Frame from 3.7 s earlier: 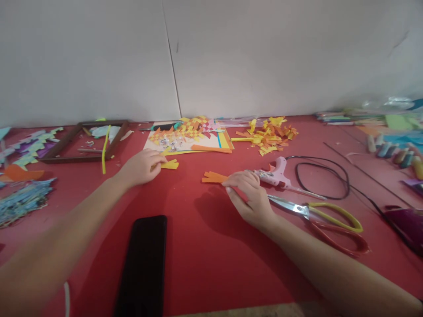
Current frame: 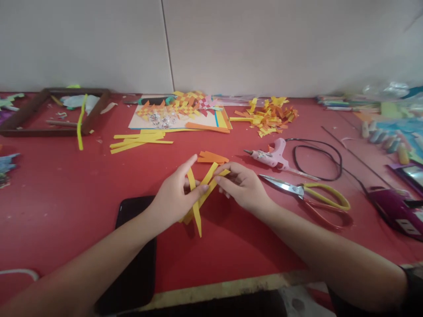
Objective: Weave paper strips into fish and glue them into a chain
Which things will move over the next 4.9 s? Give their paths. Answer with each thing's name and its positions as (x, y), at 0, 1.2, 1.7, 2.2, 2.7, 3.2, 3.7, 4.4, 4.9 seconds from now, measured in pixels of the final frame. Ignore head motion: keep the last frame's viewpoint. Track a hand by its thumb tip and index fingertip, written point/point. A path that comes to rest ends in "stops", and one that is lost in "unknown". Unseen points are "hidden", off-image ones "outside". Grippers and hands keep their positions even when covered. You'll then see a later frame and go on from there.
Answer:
yellow paper strip: (208, 193) (211, 180) (204, 185) (209, 180) (209, 185) (212, 178) (209, 175) (210, 174) (193, 183)
yellow paper strip: (195, 203) (210, 197) stops
yellow paper strip: (202, 188) (193, 188) stops
left hand: (208, 185)/(193, 157) (197, 165)/(188, 164) (200, 169)/(194, 167) (203, 172)/(200, 164) (206, 183)/(214, 170) (207, 176)/(208, 167) (203, 171)/(202, 170) (197, 169)/(197, 167) (184, 177)/(189, 169)
right hand: (215, 179)/(216, 177) (232, 186)/(232, 187) (219, 203)/(212, 199) (216, 181)/(215, 181) (210, 187)/(214, 186) (215, 185)/(217, 172) (220, 174)/(221, 174) (224, 173)/(223, 168) (222, 212)/(207, 216)

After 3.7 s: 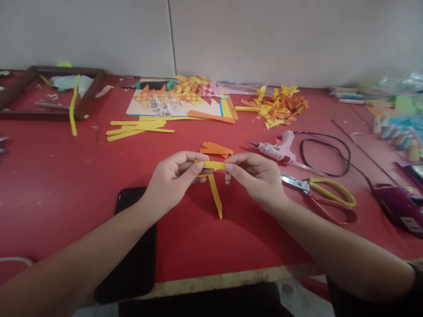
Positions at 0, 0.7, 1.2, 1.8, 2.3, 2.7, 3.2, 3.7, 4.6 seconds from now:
yellow paper strip: (213, 166) (214, 166) (195, 174) (202, 181) stops
yellow paper strip: (215, 189) (215, 189) (213, 187) (218, 185) (216, 208) (217, 178) (215, 171) (218, 173) (215, 172)
left hand: (207, 161)/(206, 160) (201, 159)/(200, 158) (186, 168)/(192, 160) (208, 176)/(212, 177) (206, 164)/(199, 167) (209, 167)/(198, 168) (209, 173)/(207, 169) (204, 170)/(206, 153) (213, 172)/(211, 162)
right hand: (225, 165)/(227, 165) (230, 164)/(229, 159) (226, 205)/(210, 208) (221, 188)/(223, 188) (223, 200)/(213, 199) (221, 187)/(220, 187) (223, 172)/(229, 176) (228, 177)/(236, 182) (223, 171)/(232, 177)

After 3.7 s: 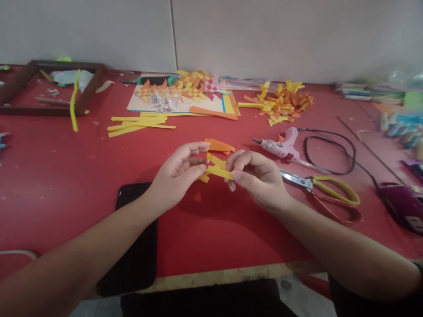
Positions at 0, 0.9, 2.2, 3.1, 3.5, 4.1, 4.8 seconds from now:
yellow paper strip: (221, 170) (217, 168) (217, 159) (210, 155) (209, 155) (208, 180) (208, 180)
yellow paper strip: (205, 174) (205, 174) (205, 174) (205, 174) (199, 199) (210, 193) (210, 185)
left hand: (206, 167)/(208, 150) (215, 169)/(213, 159) (206, 159)/(202, 158) (199, 156)/(195, 155) (196, 156)/(196, 153) (197, 157)/(202, 158) (206, 159)/(196, 155)
right hand: (230, 173)/(239, 179) (226, 168)/(234, 174) (232, 158)/(240, 154) (222, 168)/(219, 166) (215, 190)/(208, 185) (224, 186)/(227, 186) (220, 198)/(214, 195)

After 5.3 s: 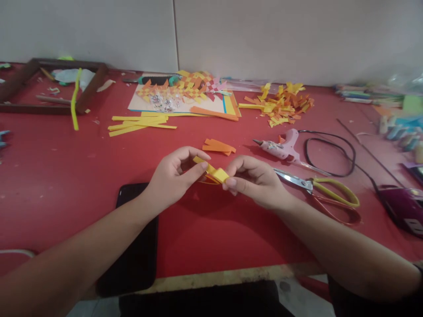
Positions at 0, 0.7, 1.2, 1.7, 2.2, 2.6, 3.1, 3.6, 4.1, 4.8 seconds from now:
yellow paper strip: (214, 172) (214, 173) (220, 167) (219, 164) (220, 161) (216, 156) (219, 163) (219, 161) (211, 176) (222, 183)
left hand: (211, 164)/(207, 161) (220, 174)/(221, 169) (215, 167)/(212, 162) (214, 163)/(211, 161) (213, 162)/(210, 161) (207, 156)/(204, 156) (211, 162)/(209, 160) (210, 160)/(207, 159) (214, 176)/(213, 171) (216, 185)/(215, 187)
right hand: (226, 180)/(230, 181) (222, 174)/(229, 175) (227, 170)/(231, 168) (230, 164)/(235, 164) (231, 160)/(241, 158) (240, 155)/(247, 154) (231, 159)/(234, 166) (233, 155)/(235, 166) (228, 169)/(234, 179) (228, 183)/(228, 187)

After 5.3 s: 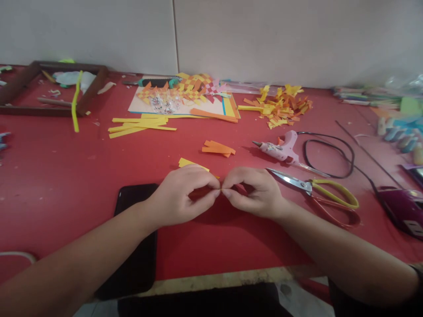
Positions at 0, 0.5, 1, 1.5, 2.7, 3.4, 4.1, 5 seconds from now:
yellow paper strip: (193, 166) (193, 166) (193, 166) (193, 166) hidden (201, 168) (195, 179) (198, 187)
yellow paper strip: (208, 181) (208, 181) (208, 181) (205, 183) (232, 189) (224, 185) (228, 192) (223, 189)
yellow paper strip: (219, 187) (199, 168) (188, 166) (195, 167) (206, 189) (206, 193) stops
left hand: (217, 191)/(215, 196) (207, 161)/(204, 166) (198, 151)/(194, 146) (207, 160)/(201, 155) (214, 176)/(206, 173) (194, 170)/(198, 170) (193, 169)/(194, 169) (191, 172)/(199, 170)
right hand: (224, 190)/(227, 196) (227, 180)/(228, 181) (221, 171)/(220, 167) (218, 181)/(219, 184) (222, 174)/(218, 172) (227, 175)/(223, 176) (220, 180)/(213, 183) (227, 154)/(220, 148)

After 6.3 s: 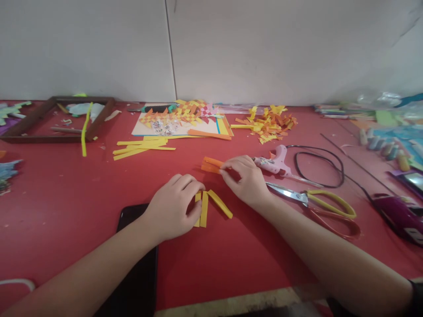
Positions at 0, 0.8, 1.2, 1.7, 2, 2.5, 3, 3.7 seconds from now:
orange paper strip: (215, 166) (199, 191) (205, 183) (210, 180) (202, 193) (206, 200) (211, 195) (196, 193)
left hand: (196, 199)/(203, 192) (206, 192)/(202, 176) (195, 173)/(187, 169) (200, 186)/(197, 179) (203, 187)/(199, 182) (206, 195)/(206, 196) (208, 201)/(205, 205) (202, 187)/(198, 191)
right hand: (223, 169)/(221, 171) (211, 205)/(209, 202) (221, 191)/(222, 193) (221, 189)/(226, 173) (228, 204)/(216, 190) (217, 195)/(219, 201) (217, 199)/(218, 203) (222, 197)/(225, 203)

